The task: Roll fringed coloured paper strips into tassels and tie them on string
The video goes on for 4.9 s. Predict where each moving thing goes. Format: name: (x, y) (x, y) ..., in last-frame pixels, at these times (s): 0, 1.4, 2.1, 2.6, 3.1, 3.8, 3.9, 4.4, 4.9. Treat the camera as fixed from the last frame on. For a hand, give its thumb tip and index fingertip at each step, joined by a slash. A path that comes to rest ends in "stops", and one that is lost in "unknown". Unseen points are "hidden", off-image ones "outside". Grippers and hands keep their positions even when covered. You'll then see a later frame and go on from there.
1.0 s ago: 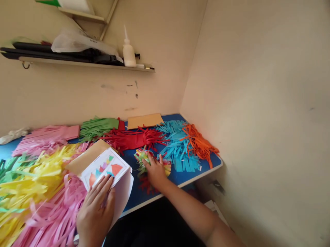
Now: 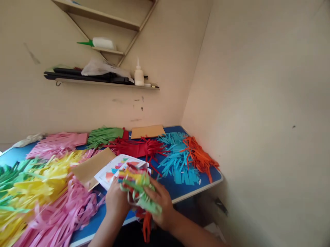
white envelope with tassel picture: hidden (152, 200) (156, 174) (142, 197) (142, 200) (144, 202) (144, 201) (138, 204) (142, 201)
multicoloured paper tassel bundle: (139, 191) hidden (161, 151) (144, 186) (144, 184) (141, 189) (142, 188) (140, 189) (141, 182)

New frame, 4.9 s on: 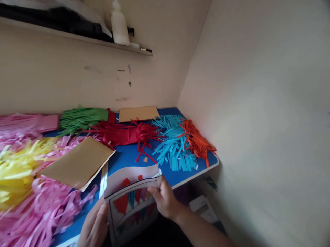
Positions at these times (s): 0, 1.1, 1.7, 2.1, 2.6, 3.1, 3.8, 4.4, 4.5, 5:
white envelope with tassel picture: (134, 204) (136, 202) (136, 202) (135, 203) (135, 204) (131, 207) (119, 213) (133, 207) (137, 209) (148, 207)
right hand: (150, 188)/(150, 174) (154, 181)/(150, 175) (155, 178)/(150, 170) (154, 182)/(152, 182) (148, 184)/(148, 177) (134, 194)/(130, 190) (119, 198)/(122, 197) (134, 195)/(136, 191) (137, 191)/(141, 189) (152, 184)/(150, 182)

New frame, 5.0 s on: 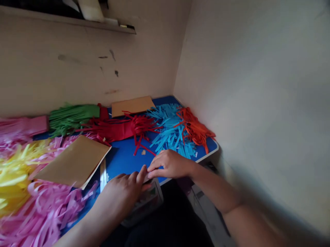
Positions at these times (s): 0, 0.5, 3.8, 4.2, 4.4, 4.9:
white envelope with tassel picture: (145, 200) (149, 197) (150, 192) (142, 196) (143, 194) (137, 194)
left hand: (145, 183)/(146, 170) (137, 184)/(146, 172) unknown
right hand: (148, 177)/(146, 176) (150, 185)/(148, 167) (152, 198)/(154, 191) (156, 186)/(154, 183) (151, 185)/(155, 182) (125, 154)/(124, 150)

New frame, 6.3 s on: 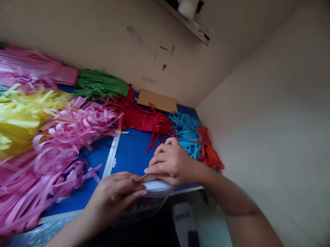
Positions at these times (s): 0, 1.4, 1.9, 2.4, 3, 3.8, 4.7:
white envelope with tassel picture: (151, 196) (157, 197) (169, 230) outside (195, 212) (193, 190) (188, 188)
folded glossy tan sheet: (147, 178) (173, 145) stops
left hand: (146, 190)/(145, 192) (146, 197)/(146, 190) (142, 230)/(152, 214) unknown
right hand: (151, 176)/(145, 173) (164, 190)/(179, 147) (177, 225)/(207, 181) (193, 235)/(252, 173) outside/(238, 235) (194, 192)/(186, 189) unknown

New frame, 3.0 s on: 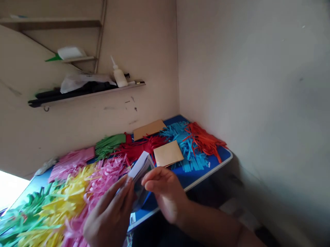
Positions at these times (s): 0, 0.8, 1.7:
white envelope with tassel picture: (140, 178) (146, 171) (145, 172)
left hand: (122, 191)/(133, 180) (134, 192)/(145, 178) (134, 186)/(140, 170)
right hand: (147, 182)/(150, 175) (144, 171)/(148, 173) unknown

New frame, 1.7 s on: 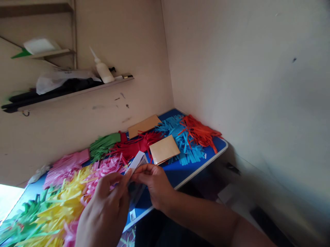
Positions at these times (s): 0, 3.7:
left hand: (125, 187)/(131, 170) outside

